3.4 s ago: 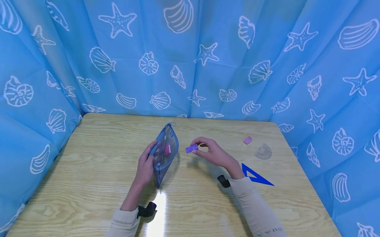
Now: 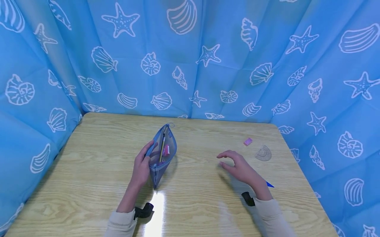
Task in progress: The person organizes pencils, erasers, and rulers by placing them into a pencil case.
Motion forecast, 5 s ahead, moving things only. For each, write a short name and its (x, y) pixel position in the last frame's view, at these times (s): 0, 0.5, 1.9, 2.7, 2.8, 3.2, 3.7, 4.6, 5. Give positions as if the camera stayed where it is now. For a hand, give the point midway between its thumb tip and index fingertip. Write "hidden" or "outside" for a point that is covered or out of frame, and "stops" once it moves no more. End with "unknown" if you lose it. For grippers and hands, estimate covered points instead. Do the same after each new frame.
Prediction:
blue triangle ruler: (269, 184) (269, 184) (250, 168) (242, 177) (239, 176) (236, 162) (230, 156) (226, 153) (215, 149)
right hand: (220, 159) (239, 164) (246, 174) (241, 175) (241, 173) (241, 161) (236, 156) (231, 153) (224, 150)

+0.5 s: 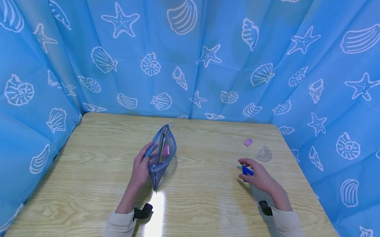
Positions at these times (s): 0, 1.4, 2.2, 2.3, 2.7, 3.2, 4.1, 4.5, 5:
blue triangle ruler: (248, 172) (248, 176) (246, 187) (244, 186) (240, 174) (233, 170) (227, 165) (220, 162) (207, 157)
right hand: (240, 165) (246, 175) (241, 176) (241, 174) (241, 162) (236, 157) (232, 154) (224, 151) (212, 146)

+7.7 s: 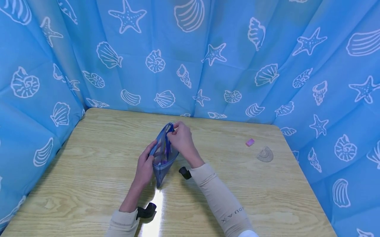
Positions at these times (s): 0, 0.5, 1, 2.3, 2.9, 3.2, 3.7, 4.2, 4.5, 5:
pink eraser: (250, 142) (250, 142) (250, 142) hidden (250, 142) (250, 142) (248, 143) (244, 141) (239, 141) (233, 145)
right hand: (175, 130) (177, 134) (201, 139) (244, 142) (253, 141) (252, 143) (249, 143) (244, 142) (241, 142) (234, 144)

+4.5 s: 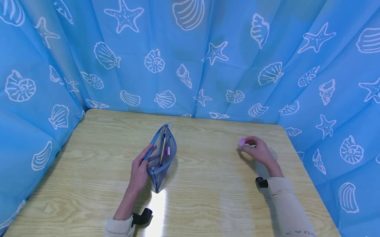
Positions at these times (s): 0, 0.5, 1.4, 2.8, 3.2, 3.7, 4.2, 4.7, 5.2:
pink eraser: (242, 143) (236, 147) (227, 149) (195, 144) (183, 148) (173, 156) (173, 156) (168, 161) (167, 161)
right hand: (243, 143) (236, 146) (228, 149) (197, 145) (187, 147) (178, 152) (177, 154) (179, 149) (202, 147)

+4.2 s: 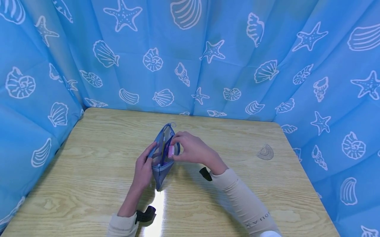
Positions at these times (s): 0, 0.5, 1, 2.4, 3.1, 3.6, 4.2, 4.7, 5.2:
pink eraser: (171, 151) (166, 157) (165, 157) (167, 158) (165, 158) stops
clear plastic protractor: (266, 153) (266, 153) (266, 153) (267, 151) (263, 150) (258, 145) (253, 145) stops
right hand: (175, 151) (177, 146) (200, 144) (268, 149) (266, 150) (260, 146) (257, 145) stops

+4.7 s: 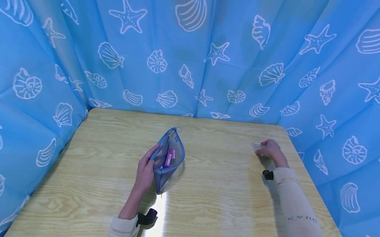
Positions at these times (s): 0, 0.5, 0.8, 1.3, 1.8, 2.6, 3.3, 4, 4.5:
clear plastic protractor: (258, 147) (257, 147) (256, 146) (245, 143) (224, 143) (192, 138) (175, 137) (169, 141) hidden
left hand: (160, 151) (160, 149) (160, 148) (161, 146) (159, 146) (159, 147) (161, 146) (161, 146) (166, 146)
right hand: (260, 147) (261, 146) (259, 145) (247, 141) (226, 138) (195, 133) (180, 132) (175, 138) (186, 137)

